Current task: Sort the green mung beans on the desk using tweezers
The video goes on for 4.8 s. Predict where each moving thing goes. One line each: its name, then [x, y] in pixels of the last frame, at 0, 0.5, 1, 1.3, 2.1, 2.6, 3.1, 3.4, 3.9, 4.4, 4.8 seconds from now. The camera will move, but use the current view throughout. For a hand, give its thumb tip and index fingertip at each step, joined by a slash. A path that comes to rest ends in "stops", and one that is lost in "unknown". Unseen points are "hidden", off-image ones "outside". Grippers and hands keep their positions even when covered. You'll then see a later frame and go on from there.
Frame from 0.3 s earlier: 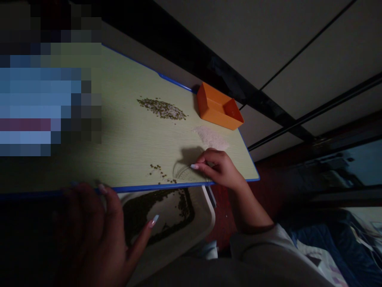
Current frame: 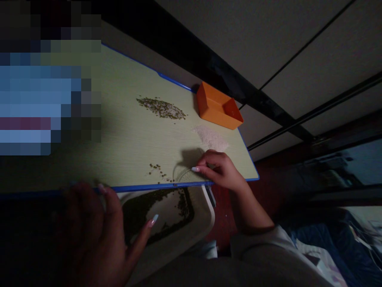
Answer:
clear plastic protractor: [190, 174] [188, 173] [186, 175] [186, 172] [185, 174] [181, 172] [181, 173] [178, 175] [183, 171] [198, 165] [201, 161]
right hand: [194, 170]/[200, 174] [192, 169]/[197, 172] [191, 170]/[196, 174] [192, 167]/[195, 171] [190, 169]/[195, 173] [184, 167]/[189, 171] [186, 169]/[190, 173] [182, 170]/[186, 173] [188, 167]/[191, 172] [203, 157]/[206, 164] [211, 151]/[212, 158]

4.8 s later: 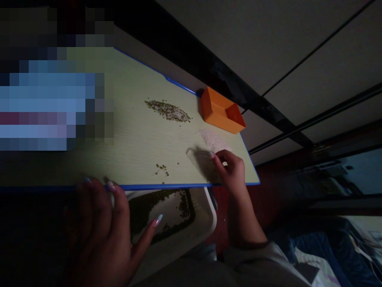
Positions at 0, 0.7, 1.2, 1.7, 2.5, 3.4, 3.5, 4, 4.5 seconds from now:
clear plastic protractor: [204, 163] [205, 159] [212, 157] [186, 158] [183, 169] [177, 173] [177, 173] [180, 175] [170, 176]
right hand: [215, 154]/[216, 160] [210, 151]/[213, 158] [217, 150]/[219, 157] [190, 151]/[194, 155] [185, 161]/[187, 164] [179, 166]/[182, 169] [179, 166]/[182, 169] [183, 168]/[186, 172] [174, 169]/[176, 173]

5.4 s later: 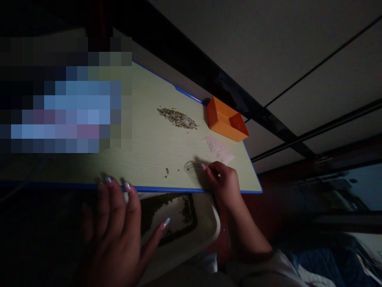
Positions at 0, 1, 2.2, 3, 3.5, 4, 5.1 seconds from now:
clear plastic protractor: [197, 174] [215, 170] [211, 160] [189, 158] [188, 171] [188, 182] [194, 175]
right hand: [204, 169]/[205, 176] [220, 164]/[221, 172] [217, 153]/[218, 158] [194, 152]/[196, 154] [190, 165]/[193, 166] [193, 176]/[196, 178] [202, 168]/[204, 175]

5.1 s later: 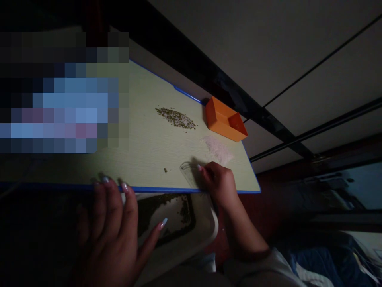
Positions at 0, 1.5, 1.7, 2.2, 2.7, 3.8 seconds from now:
clear plastic protractor: [192, 175] [191, 178] [185, 177] [183, 175] [196, 164] [167, 168]
small cluster of green mung beans: [165, 170] [165, 170] [165, 170] [166, 171] [166, 171] [166, 178]
right hand: [200, 168]/[202, 175] [198, 172]/[200, 178] [190, 172]/[193, 176] [190, 169]/[193, 175] [202, 157]/[203, 164] [164, 161]/[175, 162]

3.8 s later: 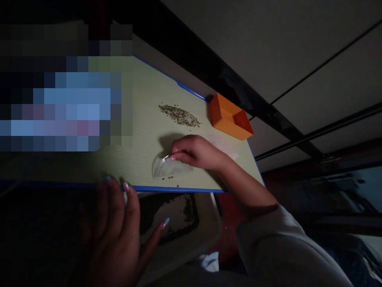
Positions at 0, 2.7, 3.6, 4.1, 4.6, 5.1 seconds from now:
clear plastic protractor: [170, 167] [193, 124] [196, 135] [196, 138] [187, 142] [187, 152]
pile of mixed mung beans and rice: [180, 116] [179, 121] [176, 132] [172, 131] [173, 132] [173, 137]
left hand: [160, 222]/[131, 189] [156, 211]/[136, 188] [159, 212]/[134, 187] [159, 211]/[135, 187] [161, 208]/[134, 187] [161, 211]/[143, 188]
right hand: [167, 159]/[178, 161] [191, 119]/[194, 121] [198, 129]/[199, 133] [195, 134]/[199, 131] [186, 139]/[191, 139] [186, 146]/[191, 152]

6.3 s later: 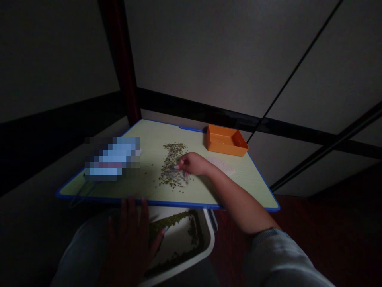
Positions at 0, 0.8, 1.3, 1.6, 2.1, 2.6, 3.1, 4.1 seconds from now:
clear plastic protractor: [178, 173] [179, 170] [179, 177] [181, 172] [195, 167] [194, 171] [197, 175] [200, 182]
right hand: [176, 169]/[182, 172] [178, 166]/[186, 168] [176, 172]/[183, 173] [180, 166]/[187, 168] [196, 162]/[202, 165] [193, 166]/[199, 169] [196, 171]/[201, 173] [197, 177]/[203, 179]

